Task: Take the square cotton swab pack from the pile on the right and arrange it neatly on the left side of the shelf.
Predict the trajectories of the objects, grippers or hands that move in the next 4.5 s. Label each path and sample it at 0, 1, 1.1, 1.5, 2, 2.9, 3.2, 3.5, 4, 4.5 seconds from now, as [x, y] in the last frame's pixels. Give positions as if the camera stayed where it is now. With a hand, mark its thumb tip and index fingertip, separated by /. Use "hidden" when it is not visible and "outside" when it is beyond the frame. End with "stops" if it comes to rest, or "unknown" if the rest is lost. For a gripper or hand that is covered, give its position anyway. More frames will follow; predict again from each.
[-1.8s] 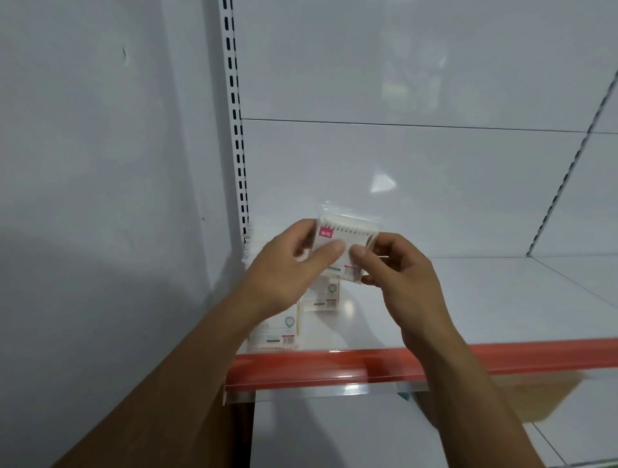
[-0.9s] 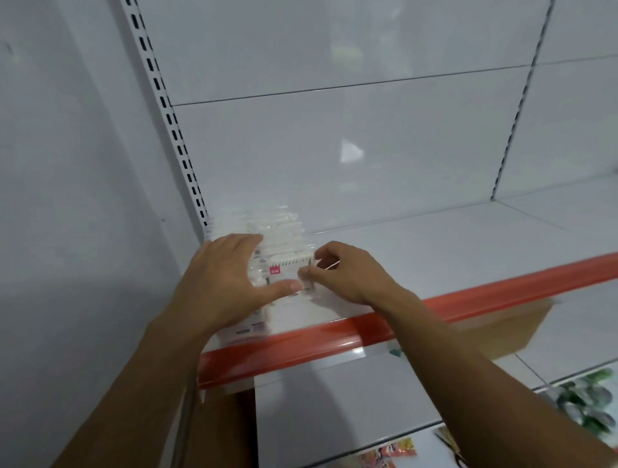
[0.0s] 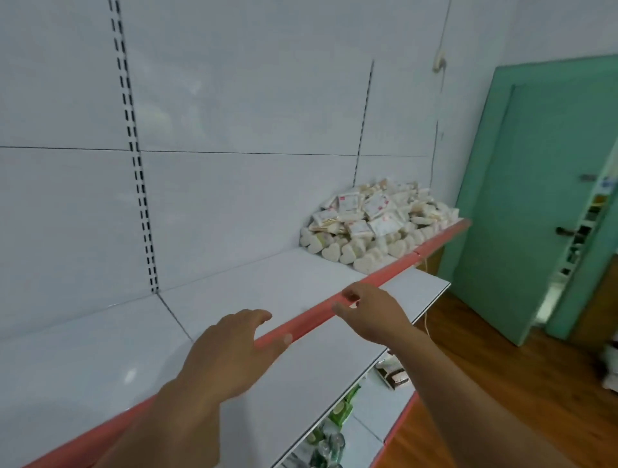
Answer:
square cotton swab pack: hidden [354, 203] [351, 203] [356, 191] [320, 214] [330, 203] [331, 208] [318, 221] hidden hidden
square cotton swab pack: hidden [335, 213] [335, 213] [335, 213] [335, 216] [345, 205] [347, 209] [335, 219] [294, 243] outside
square cotton swab pack: hidden [356, 216] [356, 216] [356, 216] [356, 216] [356, 216] [355, 214] [360, 202] [320, 236] [77, 444]
left hand: [292, 328]/[276, 303] [353, 219]/[336, 214] [351, 215]/[336, 210] [354, 202]/[337, 192] [323, 210]/[321, 207] [348, 204]/[337, 202] [348, 209]/[337, 205] [336, 218]/[325, 216] [299, 243]/[286, 239] outside
right hand: [331, 300]/[340, 292] [359, 195]/[362, 187] [354, 196]/[356, 188] [358, 188]/[361, 181] [340, 221]/[330, 207] [363, 209]/[354, 200] [360, 212]/[353, 209] [365, 200]/[358, 195] [325, 246]/[318, 232] outside/[58, 420]

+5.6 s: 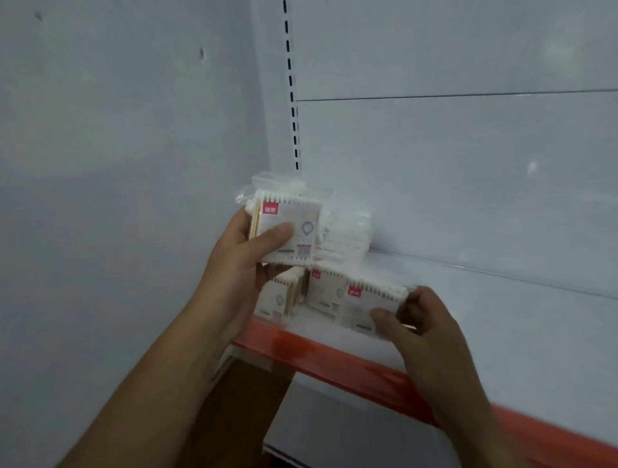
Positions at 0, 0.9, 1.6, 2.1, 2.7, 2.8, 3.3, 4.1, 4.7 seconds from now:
square cotton swab pack: hidden hidden [114, 234] [145, 239] [231, 219] [299, 210] [383, 229] [371, 223] [387, 236]
square cotton swab pack: [288, 228] [283, 232] [317, 254] [320, 306] [319, 310] [319, 310] [319, 310] [319, 310] hidden
square cotton swab pack: [372, 307] [326, 298] [279, 301] hidden hidden hidden hidden hidden hidden
left hand: [291, 233]/[288, 209] [261, 235]/[275, 217] [252, 211]/[265, 209] [255, 227]/[260, 217] [351, 224]/[361, 213] [359, 202]/[370, 188] [378, 235]/[368, 218] [379, 234]/[370, 222] [583, 287]/[565, 257]
right hand: [372, 314]/[382, 304] [320, 300]/[341, 299] [313, 262]/[331, 259] [321, 303]/[334, 302] [360, 233]/[369, 224] [400, 225]/[410, 217] [408, 235]/[418, 232] [396, 248]/[418, 241] [612, 285]/outside

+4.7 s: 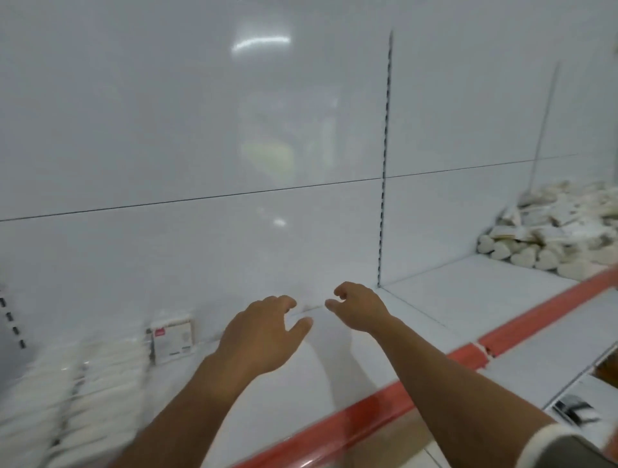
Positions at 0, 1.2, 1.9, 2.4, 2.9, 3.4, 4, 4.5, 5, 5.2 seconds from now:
square cotton swab pack: hidden [569, 229] [569, 214] [553, 213] [553, 201] [557, 199] [544, 213] [532, 244] [556, 384] [526, 448]
square cotton swab pack: hidden hidden [608, 194] [594, 183] [581, 172] [581, 193] [571, 203] [564, 227] [602, 338] [573, 388]
square cotton swab pack: hidden [569, 211] [569, 211] [569, 211] [569, 211] [569, 211] [559, 209] [547, 220] [523, 329] [491, 380]
left hand: [312, 312]/[299, 295] [568, 234]/[545, 231] [566, 208]/[542, 207] [552, 213]/[546, 208] [549, 203]/[548, 198] [568, 200]/[555, 197] [552, 213]/[540, 209] [537, 236]/[519, 239] [554, 356]/[508, 355] [530, 410]/[475, 408]
right hand: [326, 298]/[335, 290] [592, 226]/[595, 227] [578, 213]/[578, 210] [557, 192]/[548, 180] [582, 168]/[576, 170] [577, 188]/[570, 189] [559, 209]/[552, 204] [547, 222]/[544, 218] [520, 321]/[489, 298] [491, 371]/[464, 358]

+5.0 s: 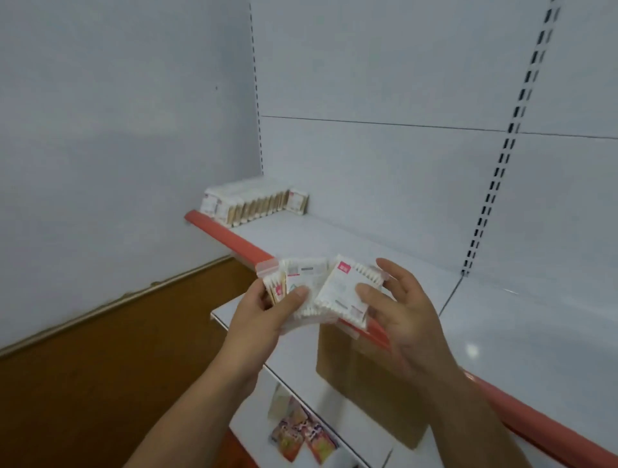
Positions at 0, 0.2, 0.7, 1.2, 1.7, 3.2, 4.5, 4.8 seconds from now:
square cotton swab pack: [274, 285] [226, 269] [208, 177] [224, 144] [224, 144] [242, 151] [232, 158] [242, 166]
square cotton swab pack: [307, 285] [250, 265] [225, 178] [232, 145] [229, 146] [265, 178] [257, 194] [257, 194]
square cotton swab pack: [350, 290] [288, 279] [259, 204] [275, 190] [291, 204] [267, 189] hidden hidden
left hand: [304, 287]/[298, 269] [253, 276]/[253, 262] [226, 184]/[230, 179] [241, 153]/[246, 150] [243, 154]/[247, 151] [259, 157]/[262, 153] [254, 166]/[258, 163] [255, 176]/[267, 171]
right hand: [359, 287]/[371, 261] [296, 278]/[299, 263] [261, 203]/[270, 195] [273, 188]/[279, 181] [284, 201]/[290, 194] [280, 192]/[285, 181] [261, 167]/[267, 164] [268, 179]/[272, 177]

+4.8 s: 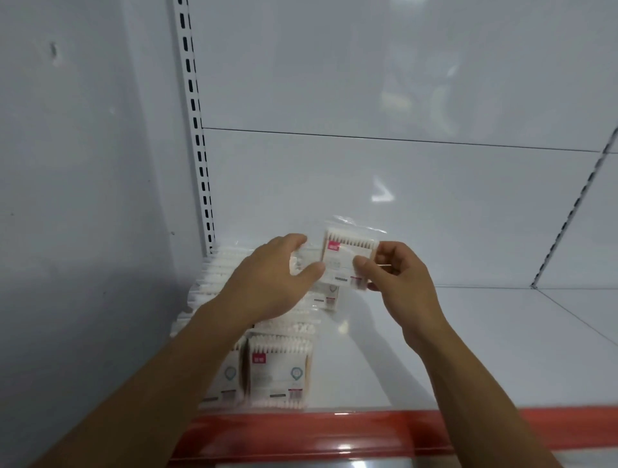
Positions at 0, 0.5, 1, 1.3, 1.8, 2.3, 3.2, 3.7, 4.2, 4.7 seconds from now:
square cotton swab pack: [348, 257] [327, 297] [319, 291] stops
left hand: [324, 260]/[311, 239] [315, 287]/[299, 267] [366, 279]/[349, 261] [538, 333]/[505, 304] outside outside outside outside outside outside
right hand: [356, 260]/[363, 253] [329, 295]/[337, 287] [391, 282]/[392, 280] [549, 313]/[553, 306] outside outside outside outside outside outside

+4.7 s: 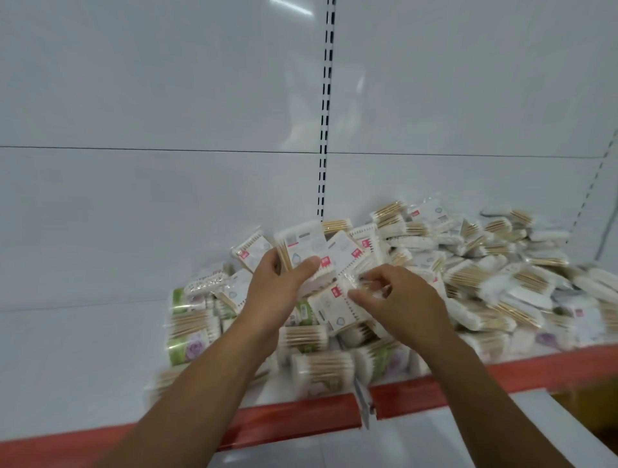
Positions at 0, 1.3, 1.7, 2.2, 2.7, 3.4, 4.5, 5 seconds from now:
square cotton swab pack: [282, 256] hidden hidden hidden outside outside outside outside
square cotton swab pack: [306, 251] hidden hidden outside outside outside outside outside
square cotton swab pack: [338, 304] outside outside outside outside outside outside hidden
right hand: [349, 289]/[362, 279] outside outside outside outside outside outside outside

